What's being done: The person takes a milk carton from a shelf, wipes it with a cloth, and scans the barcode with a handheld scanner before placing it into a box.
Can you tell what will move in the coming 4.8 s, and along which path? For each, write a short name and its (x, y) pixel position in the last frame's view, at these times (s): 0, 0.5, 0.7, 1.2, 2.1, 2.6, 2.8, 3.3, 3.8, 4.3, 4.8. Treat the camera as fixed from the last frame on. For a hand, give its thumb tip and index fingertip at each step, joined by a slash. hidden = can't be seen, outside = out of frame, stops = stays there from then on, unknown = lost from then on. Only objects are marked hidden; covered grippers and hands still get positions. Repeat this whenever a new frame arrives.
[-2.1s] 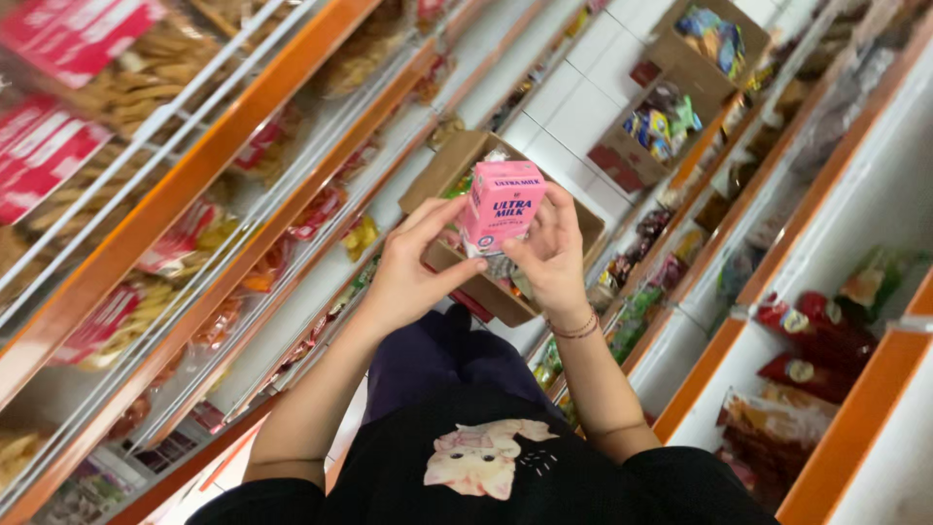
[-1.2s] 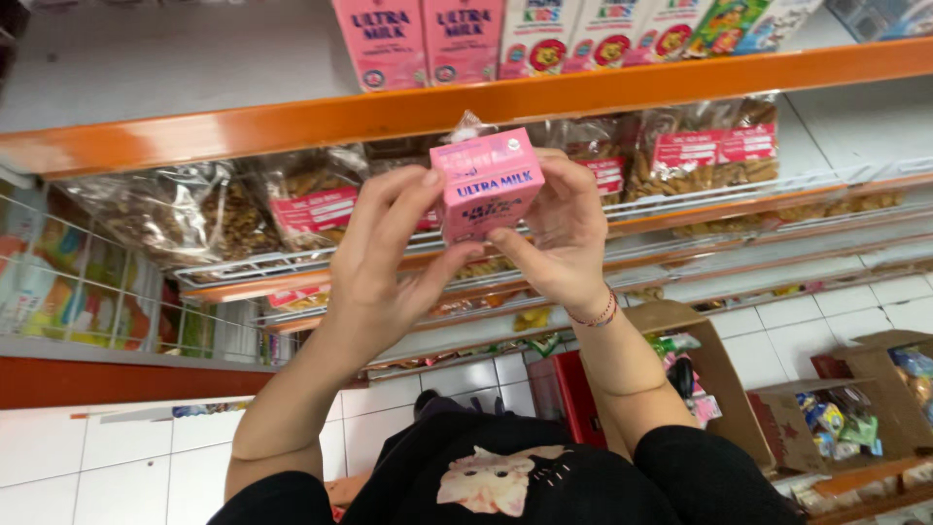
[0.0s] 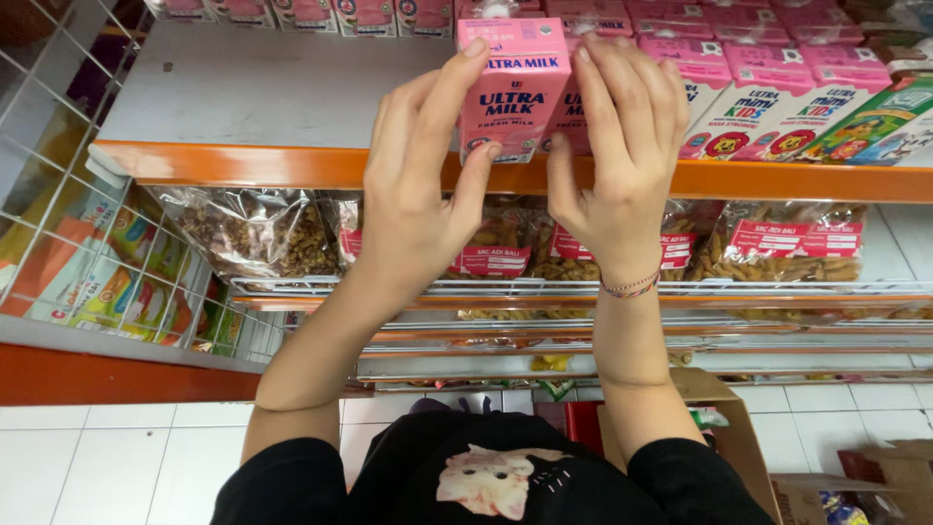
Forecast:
left hand: (489, 145)/(467, 70) (488, 134)/(479, 58) (487, 138)/(480, 65) (494, 139)/(473, 60) (477, 135)/(472, 56) (483, 164)/(473, 123) (541, 245)/(545, 224) (736, 422)/(761, 405) (724, 477)/(734, 466) (700, 505)/(708, 508) (708, 495)/(718, 493)
right hand: (565, 134)/(581, 56) (535, 132)/(584, 61) (531, 130)/(582, 61) (531, 135)/(581, 70) (542, 129)/(573, 74) (540, 147)/(574, 114) (570, 225)/(610, 213) (757, 420)/(805, 420) outside outside outside

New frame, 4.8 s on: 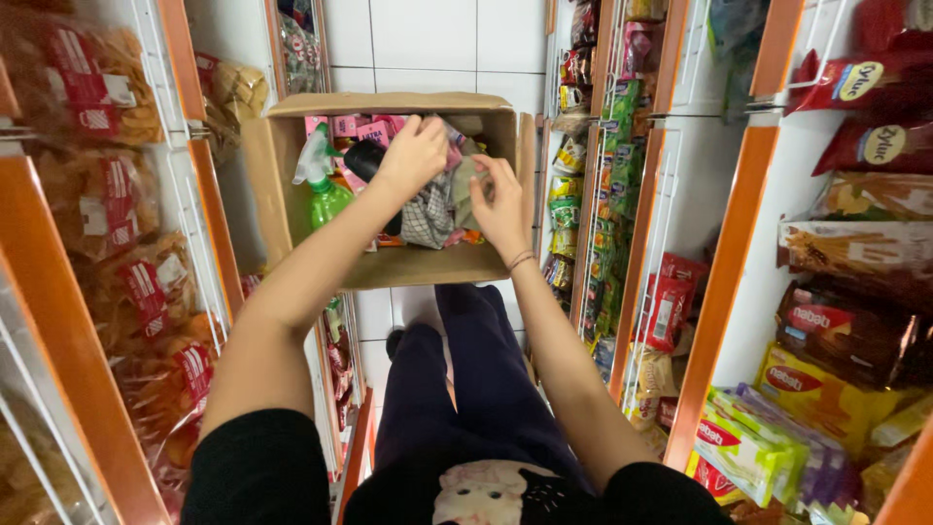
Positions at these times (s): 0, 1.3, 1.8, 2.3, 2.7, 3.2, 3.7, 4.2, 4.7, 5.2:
right hand: (474, 181)/(474, 158) outside outside unknown

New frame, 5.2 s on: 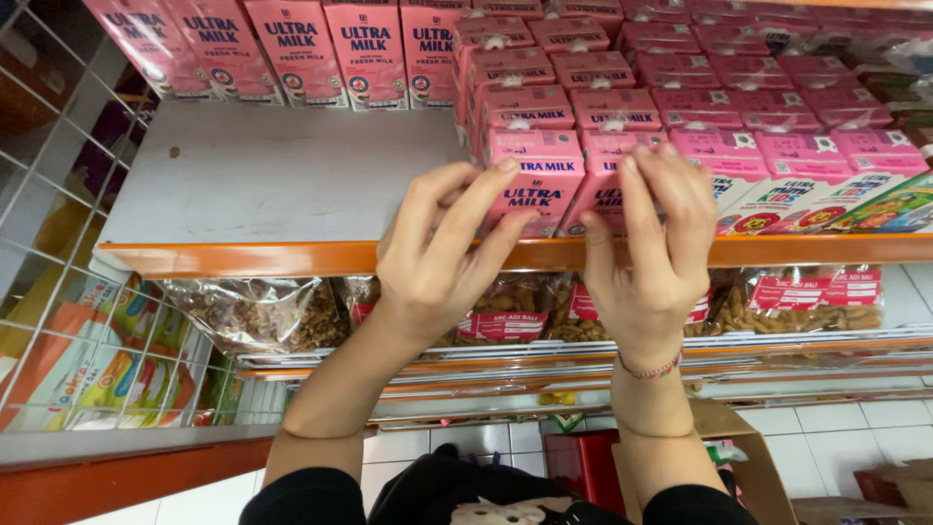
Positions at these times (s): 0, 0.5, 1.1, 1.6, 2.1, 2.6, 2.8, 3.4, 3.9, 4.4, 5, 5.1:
pink Ultra Milk carton: (532, 184) (533, 184) (473, 192) hidden hidden hidden hidden hidden hidden hidden hidden hidden
left hand: (527, 208)/(503, 164) (541, 212)/(513, 163) (651, 368)/(667, 362) (749, 497)/(770, 489) (725, 504)/(730, 496) (694, 488)/(699, 463) (700, 501)/(718, 473) outside outside outside outside outside
right hand: (585, 203)/(625, 161) (581, 208)/(628, 167) (664, 337)/(695, 332) (793, 509)/(817, 504) outside outside outside outside outside outside outside outside

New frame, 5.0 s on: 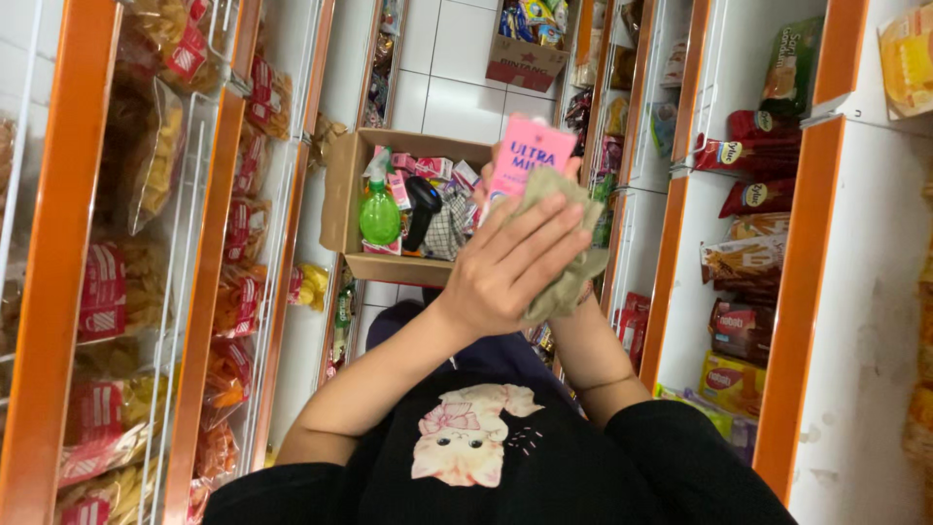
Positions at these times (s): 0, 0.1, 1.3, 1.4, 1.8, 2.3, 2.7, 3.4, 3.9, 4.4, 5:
pink Ultra Milk carton: (528, 160) (553, 169) (449, 195) (445, 202) (406, 157) (462, 173) (523, 151) (531, 220) (543, 223) (527, 205) (495, 168)
olive green cloth: (561, 248) (513, 293) (359, 250) (344, 191) (380, 169) (406, 181) (423, 206) (431, 169) stops
white checkered cloth: (445, 227) (445, 227) (445, 227) (445, 227) (445, 227) (445, 227) (445, 227) (445, 227) (469, 207) (482, 184) (450, 241)
left hand: (562, 276)/(570, 231) (531, 278)/(522, 243) (377, 229)/(362, 192) (352, 221)/(335, 157) (409, 187)/(358, 118) (422, 205)/(416, 144) (439, 211)/(436, 190) (447, 233)/(464, 213) (467, 226)/(467, 197) (511, 235)/(477, 148) (465, 292)/(468, 245)
right hand: (588, 160)/(515, 140) (605, 149)/(535, 120) (453, 200)/(456, 148) (455, 206)/(438, 170) (403, 199)/(403, 149) (491, 163)/(450, 140) (566, 143)/(512, 114) (543, 219)/(529, 209) (541, 214)/(547, 201) (519, 197)/(516, 158) (537, 169)/(520, 120)

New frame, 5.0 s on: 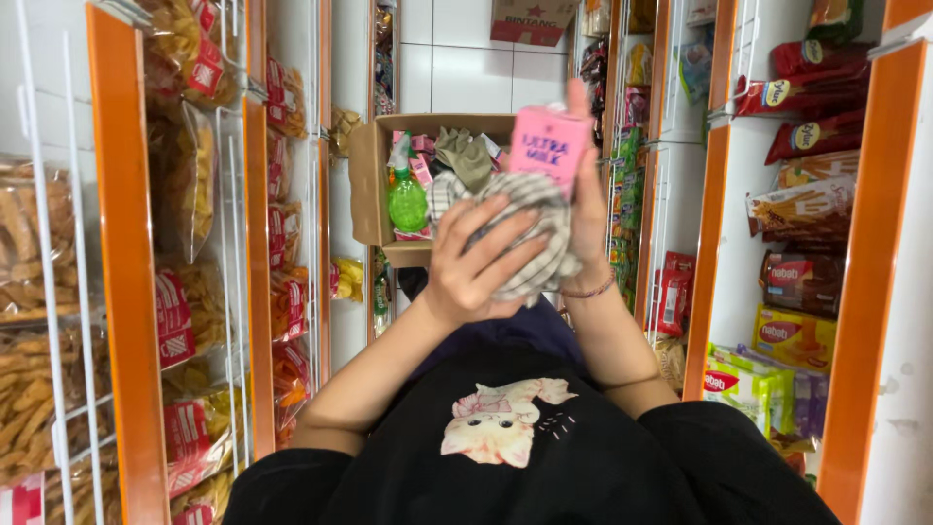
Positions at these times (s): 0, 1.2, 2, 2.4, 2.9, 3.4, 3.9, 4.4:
pink Ultra Milk carton: (550, 149) (479, 196) (561, 148) (531, 161) (576, 167) (537, 176) (523, 178) (537, 160)
white checkered cloth: (518, 233) (448, 189) (482, 212) (466, 206) (499, 212) (487, 209) stops
black handheld barcode scanner: (441, 171) (441, 171) (441, 171) (441, 171) (441, 171) (447, 187) (450, 184) (462, 183)
left hand: (530, 280)/(532, 233) (469, 247)/(418, 139) (493, 246)/(471, 199) (474, 213)/(444, 144) (501, 190)/(477, 171) (457, 206)/(433, 187) (467, 199)/(434, 186) (470, 226)/(460, 200)
right hand: (599, 146)/(571, 93) (512, 178)/(484, 157) (616, 146)/(534, 101) (493, 198)/(552, 129) (547, 175)/(599, 143) (518, 185)/(543, 158) (507, 184)/(530, 155) (533, 156)/(542, 139)

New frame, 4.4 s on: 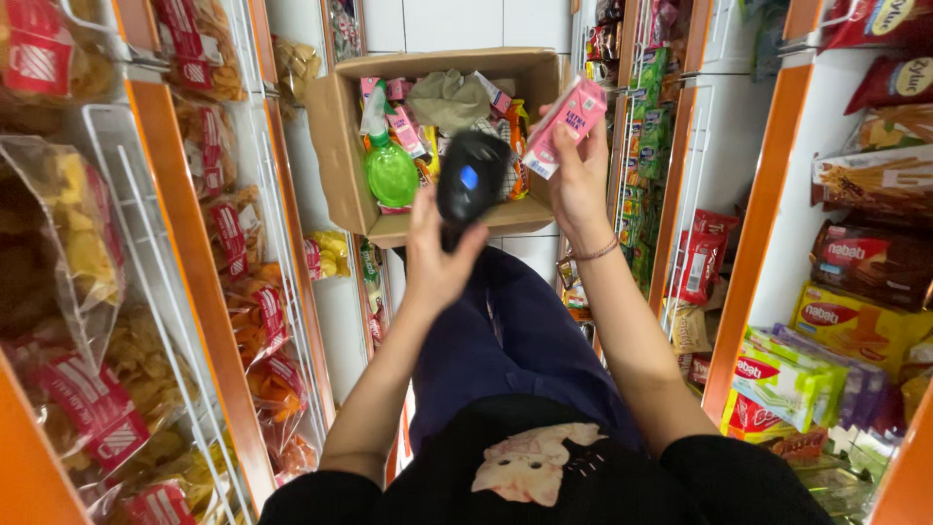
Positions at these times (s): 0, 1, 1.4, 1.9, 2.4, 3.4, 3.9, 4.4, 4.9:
pink Ultra Milk carton: (564, 127) (573, 137) (550, 134) (375, 270) outside outside outside outside outside
black handheld barcode scanner: (469, 182) (427, 114) hidden hidden hidden hidden hidden hidden hidden
left hand: (481, 231)/(465, 196) (455, 149)/(423, 103) (475, 135)/(459, 88) (396, 381)/(265, 324) outside outside outside outside outside
right hand: (560, 124)/(570, 94) (566, 135)/(581, 103) (570, 132)/(564, 85) (426, 296)/(411, 162) outside outside outside outside outside

